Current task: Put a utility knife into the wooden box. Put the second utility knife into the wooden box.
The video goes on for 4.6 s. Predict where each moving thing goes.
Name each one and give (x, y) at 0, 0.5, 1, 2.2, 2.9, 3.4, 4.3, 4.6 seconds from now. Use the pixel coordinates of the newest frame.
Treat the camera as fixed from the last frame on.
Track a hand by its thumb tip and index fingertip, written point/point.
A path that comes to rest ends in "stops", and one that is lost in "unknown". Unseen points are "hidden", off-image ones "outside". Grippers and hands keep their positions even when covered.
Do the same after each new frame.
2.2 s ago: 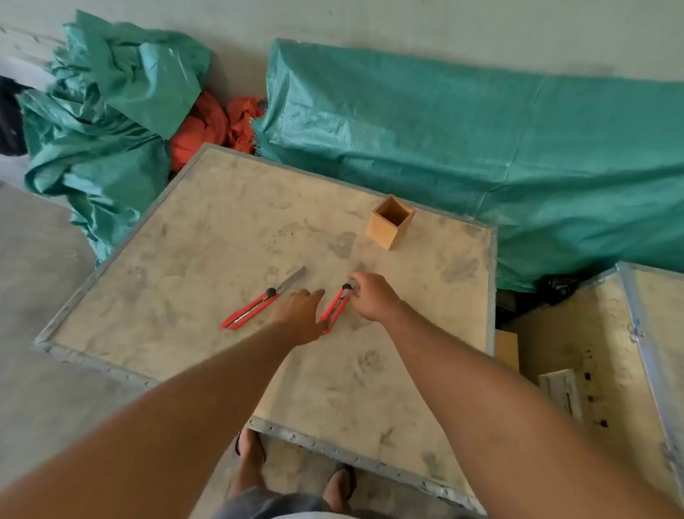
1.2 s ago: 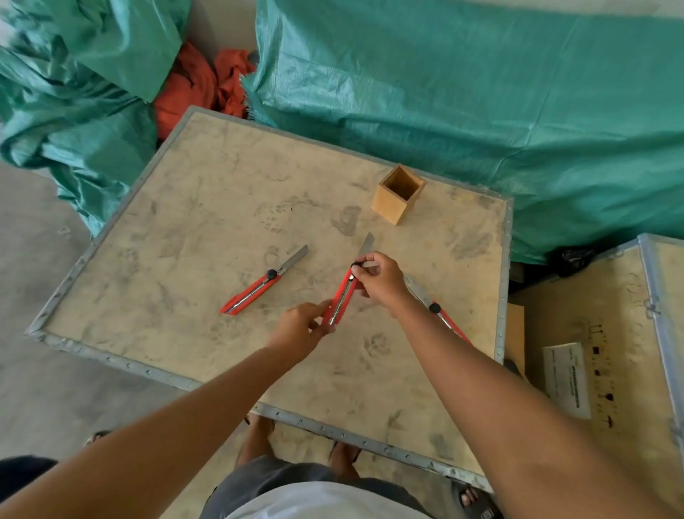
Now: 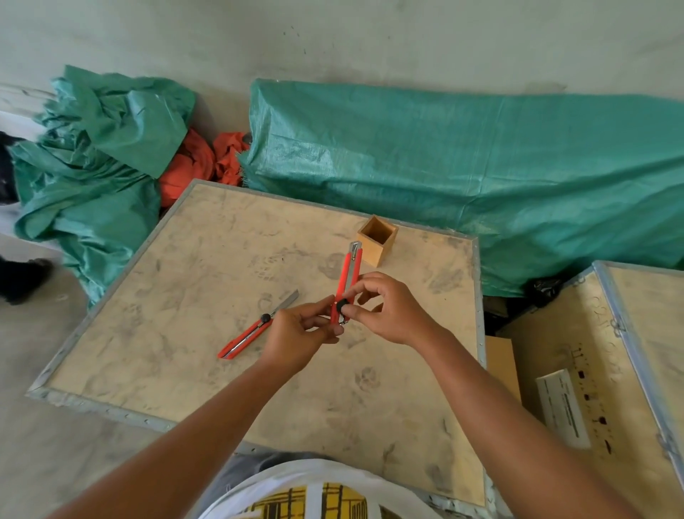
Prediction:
red utility knife: (347, 281) (357, 274) (367, 273) (386, 230) stops
red utility knife: (247, 336) (247, 336) (247, 336) (247, 336) (247, 336) (228, 330) (244, 308) (284, 307)
left hand: (339, 331)/(336, 299) (347, 323)/(347, 291) (352, 321)/(354, 287) (377, 241)/(364, 223) (278, 304)/(269, 293) (227, 356)/(227, 341) (250, 351)/(248, 324) (291, 353)/(290, 320)
right hand: (342, 310)/(341, 295) (353, 303)/(349, 284) (374, 273)/(372, 265) (394, 226)/(390, 217) (304, 297)/(303, 290) (260, 324)/(264, 314) (273, 294)/(276, 286) (306, 288)/(303, 280)

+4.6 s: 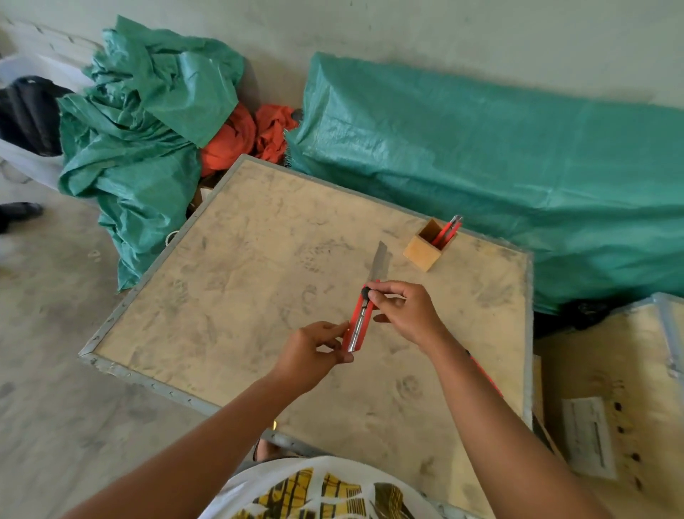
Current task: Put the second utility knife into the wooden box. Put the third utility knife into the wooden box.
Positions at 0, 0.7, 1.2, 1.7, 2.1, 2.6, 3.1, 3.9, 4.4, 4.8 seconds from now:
red utility knife: (359, 319) (459, 355) (457, 333) (461, 290) (469, 219) (441, 220) stops
left hand: (350, 361)/(349, 325) (430, 392)/(434, 359) (429, 379)/(430, 341) (435, 338)/(439, 304) (442, 259)/(442, 235) (431, 244)/(429, 229) (433, 247)/(430, 230) (447, 339)/(441, 324) (450, 341)/(449, 333) (451, 337)/(451, 326)
right hand: (372, 295)/(367, 285) (432, 371)/(432, 357) (431, 353)/(440, 341) (454, 298)/(453, 293) (465, 232)/(467, 216) (446, 230)/(439, 220) (455, 233)/(449, 221) (476, 344)/(467, 334) (469, 367)/(463, 352) (466, 362)/(462, 349)

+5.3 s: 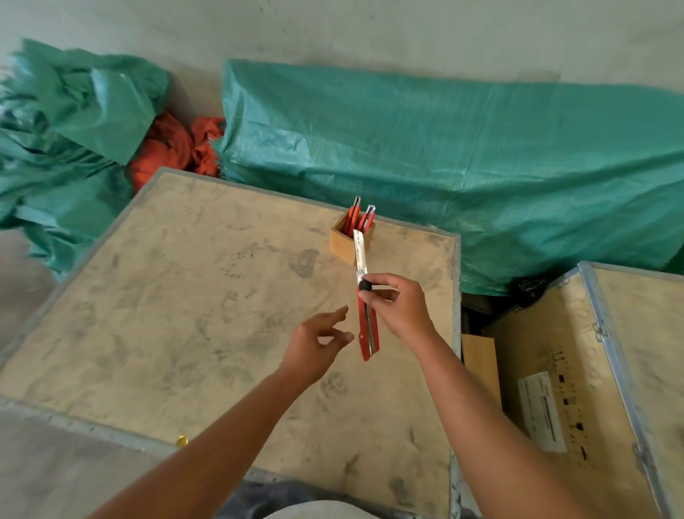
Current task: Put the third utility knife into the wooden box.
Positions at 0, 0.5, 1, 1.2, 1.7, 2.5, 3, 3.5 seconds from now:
red utility knife: (368, 318) (338, 309) (336, 290) (337, 284) (340, 281) (358, 250) (371, 194) (353, 213)
left hand: (351, 335)/(346, 308) (324, 348)/(331, 318) (320, 334)/(326, 308) (324, 331)/(330, 302) (324, 330)/(329, 299) (335, 294)/(344, 267) (349, 229)/(352, 210) (352, 238)/(347, 220)
right hand: (362, 294)/(364, 279) (348, 287)/(346, 274) (338, 320)/(331, 303) (336, 314)/(338, 302) (337, 312)/(344, 300) (364, 254)/(363, 238) (372, 203)/(373, 191) (365, 228)/(359, 217)

